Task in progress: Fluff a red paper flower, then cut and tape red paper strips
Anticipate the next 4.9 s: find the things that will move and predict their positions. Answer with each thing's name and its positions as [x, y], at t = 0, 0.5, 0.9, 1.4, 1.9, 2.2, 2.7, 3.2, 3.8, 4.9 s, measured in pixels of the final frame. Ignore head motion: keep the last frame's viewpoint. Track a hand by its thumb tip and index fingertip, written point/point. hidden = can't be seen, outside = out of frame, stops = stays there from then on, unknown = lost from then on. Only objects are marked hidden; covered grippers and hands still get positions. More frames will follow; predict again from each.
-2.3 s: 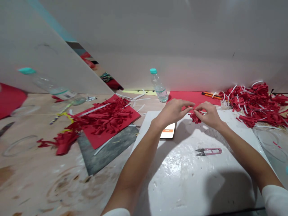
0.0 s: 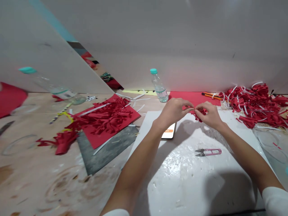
left hand: [193, 109]/[194, 108] [195, 108]/[197, 108] [196, 106]/[196, 100] [199, 106]/[197, 107] [197, 104]/[197, 107] [198, 104]/[197, 106] [197, 106]/[197, 106] [197, 107]/[196, 107] [199, 108]/[196, 109] [197, 106]/[197, 105]
right hand: [195, 110]/[195, 112] [196, 110]/[195, 112] [196, 109]/[196, 110] [199, 107]/[199, 106] [197, 106]/[196, 106] [197, 105]/[198, 106] [197, 104]/[198, 107] [197, 106]/[198, 108] [198, 108]/[197, 109] [198, 106]/[198, 107]

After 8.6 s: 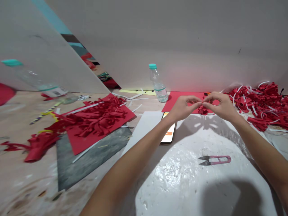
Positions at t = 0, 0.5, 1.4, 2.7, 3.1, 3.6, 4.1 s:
red paper flower: [203, 109] [202, 109] [204, 100] [205, 96] [205, 101] [203, 102] [202, 110]
left hand: [202, 103]/[204, 105] [203, 105]/[200, 107] [204, 96]/[208, 104] [202, 108]/[204, 107] [202, 110]/[205, 109] [193, 101]/[198, 99] [202, 102]/[201, 103]
right hand: [203, 104]/[204, 105] [203, 104]/[201, 105] [207, 98]/[206, 99] [210, 95]/[210, 96] [209, 95]/[208, 96] [204, 99]/[204, 101] [199, 104]/[199, 105]

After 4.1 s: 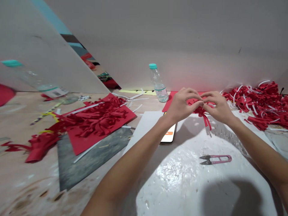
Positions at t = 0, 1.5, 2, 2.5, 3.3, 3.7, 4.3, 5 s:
left hand: [202, 102]/[202, 102] [201, 105]/[204, 105] [199, 105]/[203, 105] [198, 105]/[202, 106] [200, 105]/[202, 107] [200, 106]/[201, 106] [198, 106]/[200, 106] [200, 108]/[200, 108]

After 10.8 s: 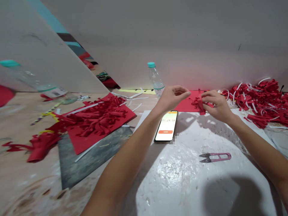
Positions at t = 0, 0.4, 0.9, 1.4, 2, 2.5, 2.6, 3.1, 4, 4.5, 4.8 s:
red paper flower: [200, 105] [199, 101] [195, 107] [200, 112] [199, 115] [203, 116] [203, 116] stops
left hand: [193, 94]/[190, 95] [197, 94]/[196, 91] [195, 98]/[196, 92] [200, 103]/[201, 105] [202, 104]/[202, 106] [202, 104]/[203, 108] [203, 106]/[203, 109] [203, 110]/[203, 109] [201, 108]/[203, 111] stops
right hand: [200, 103]/[198, 106] [202, 105]/[199, 110] [196, 115]/[193, 116] [204, 100]/[202, 104] [200, 111]/[199, 108] [201, 107]/[200, 111] [200, 108]/[200, 111] stops

